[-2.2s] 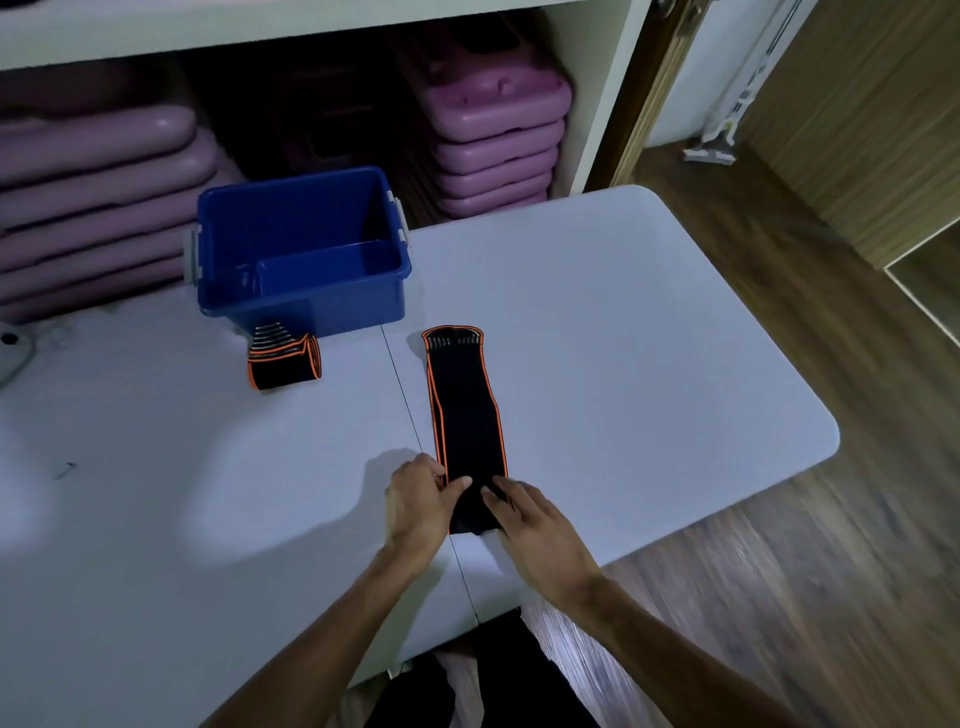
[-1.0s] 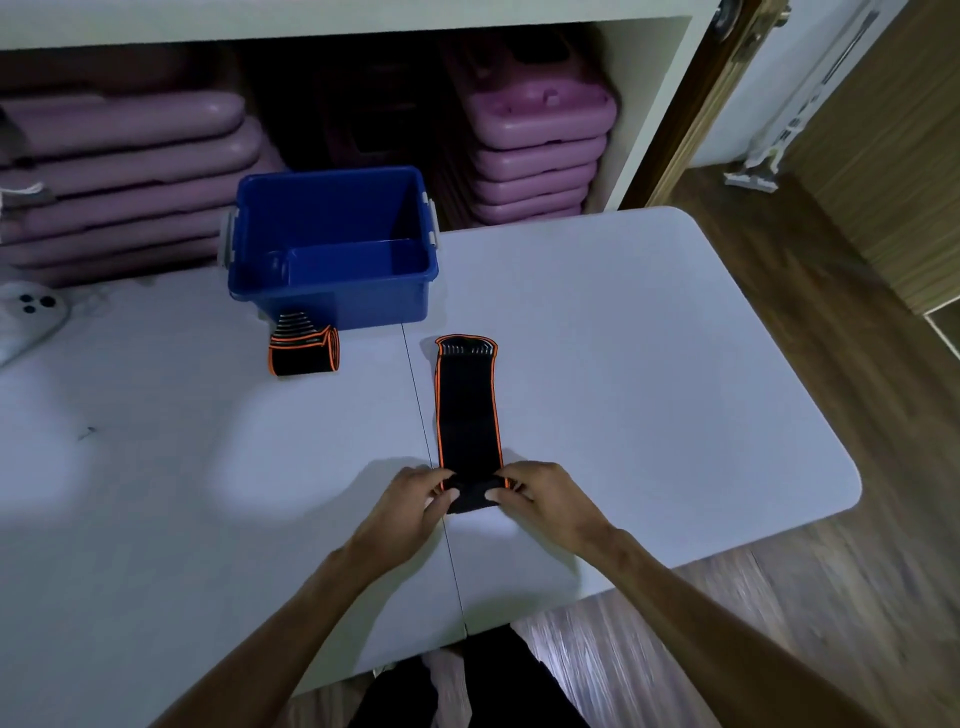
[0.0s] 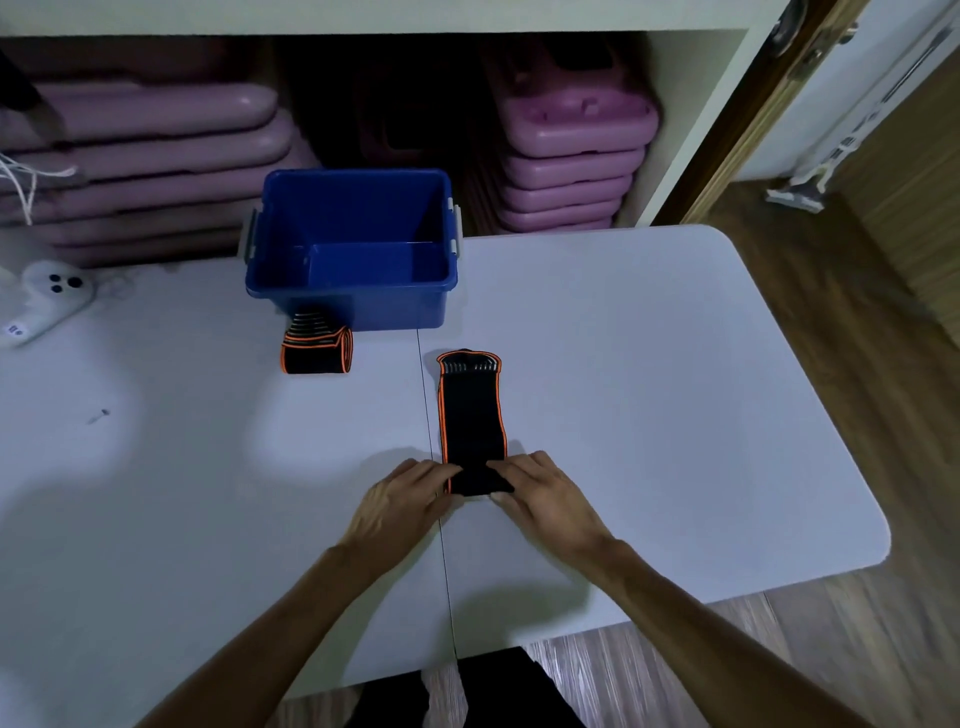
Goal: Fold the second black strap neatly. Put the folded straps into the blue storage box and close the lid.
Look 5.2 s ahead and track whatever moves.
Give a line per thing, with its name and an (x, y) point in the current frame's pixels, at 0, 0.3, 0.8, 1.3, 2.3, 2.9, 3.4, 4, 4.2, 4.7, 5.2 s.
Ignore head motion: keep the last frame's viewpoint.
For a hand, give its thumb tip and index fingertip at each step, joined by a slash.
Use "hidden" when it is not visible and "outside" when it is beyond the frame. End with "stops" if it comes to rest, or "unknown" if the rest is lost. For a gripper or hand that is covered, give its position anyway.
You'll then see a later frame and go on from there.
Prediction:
black strap with orange edges: (473, 425) (473, 415) (473, 406) (475, 410) (469, 411) (468, 409) (464, 404) (463, 408) (462, 412) (353, 282) (329, 246)
left hand: (454, 493)/(456, 469) (457, 446)/(441, 467) (472, 433)/(463, 423) (460, 406)/(441, 406) (457, 484)/(452, 432) (460, 465)/(439, 441) (447, 404)/(424, 394) (447, 411)/(448, 379) (444, 418)/(446, 384) (316, 255)/(317, 228) (255, 243)/(247, 218)
right hand: (497, 489)/(492, 458) (496, 450)/(495, 437) (495, 424)/(490, 425) (480, 458)/(487, 425) (482, 464)/(486, 426) (484, 452)/(484, 418) (480, 388)/(491, 383) (473, 403)/(465, 378) (480, 433)/(462, 378) (366, 293)/(363, 243) (332, 248)/(337, 225)

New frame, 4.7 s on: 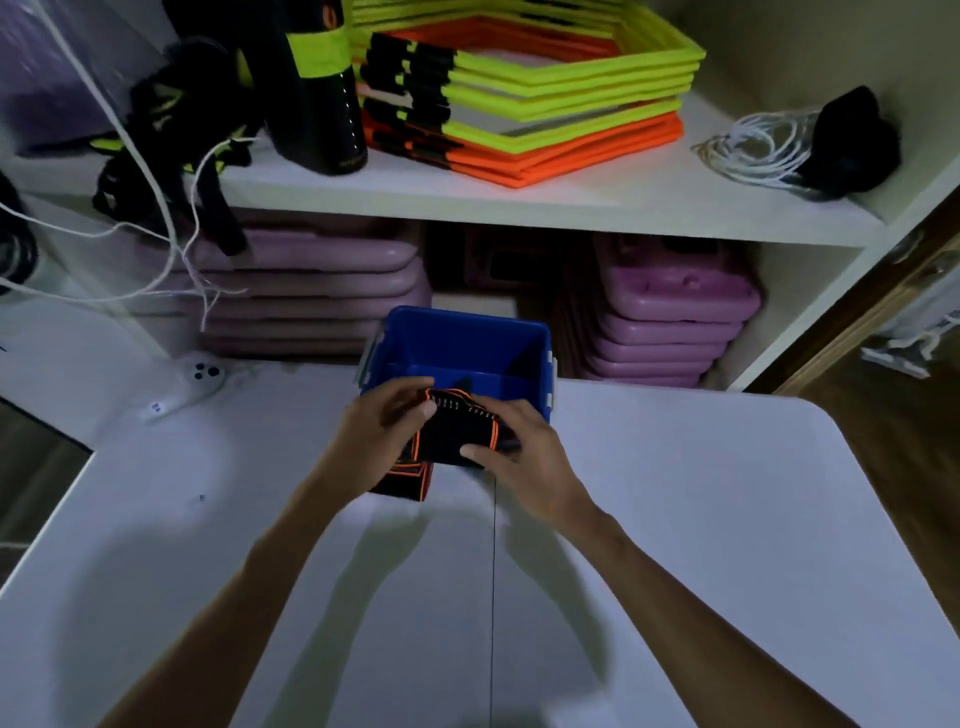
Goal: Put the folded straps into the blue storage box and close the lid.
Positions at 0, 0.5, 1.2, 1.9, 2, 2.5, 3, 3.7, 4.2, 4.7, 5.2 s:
black strap with orange edges: (454, 429) (429, 372) (433, 380) (433, 380) (433, 380) (433, 380) (433, 380) hidden hidden hidden hidden
black strap with orange edges: (403, 479) (403, 479) (403, 479) (413, 489) (424, 479) (485, 375) (477, 371) hidden hidden hidden hidden
left hand: (430, 407)/(437, 384) (372, 372)/(369, 345) (341, 439)/(339, 412) (399, 503)/(399, 467) (381, 471)/(387, 452) (394, 366)/(388, 339) (391, 360)/(394, 335) outside unknown
right hand: (467, 447)/(472, 397) (433, 379)/(441, 356) (427, 382)/(433, 372) (415, 511)/(414, 464) (430, 504)/(424, 458) (491, 395)/(498, 359) (491, 380)/(489, 354) outside unknown

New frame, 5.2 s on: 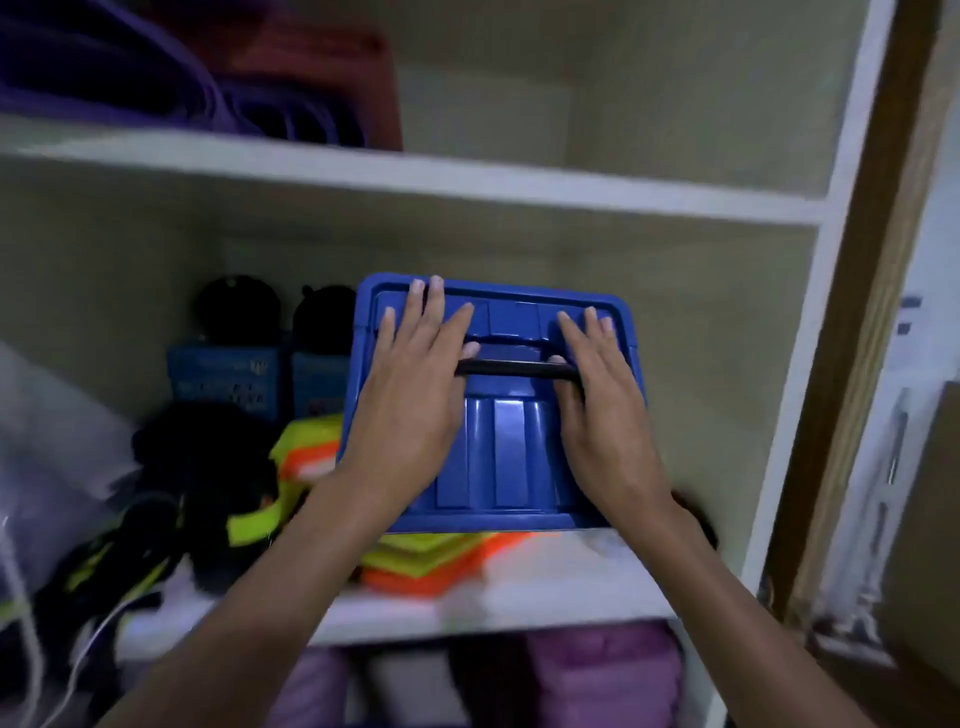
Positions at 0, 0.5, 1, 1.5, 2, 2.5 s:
blue box lid with black handle: (495, 405) outside outside outside stops
left hand: (459, 351)/(464, 294) outside outside outside outside outside
right hand: (562, 371)/(564, 313) outside outside outside outside outside

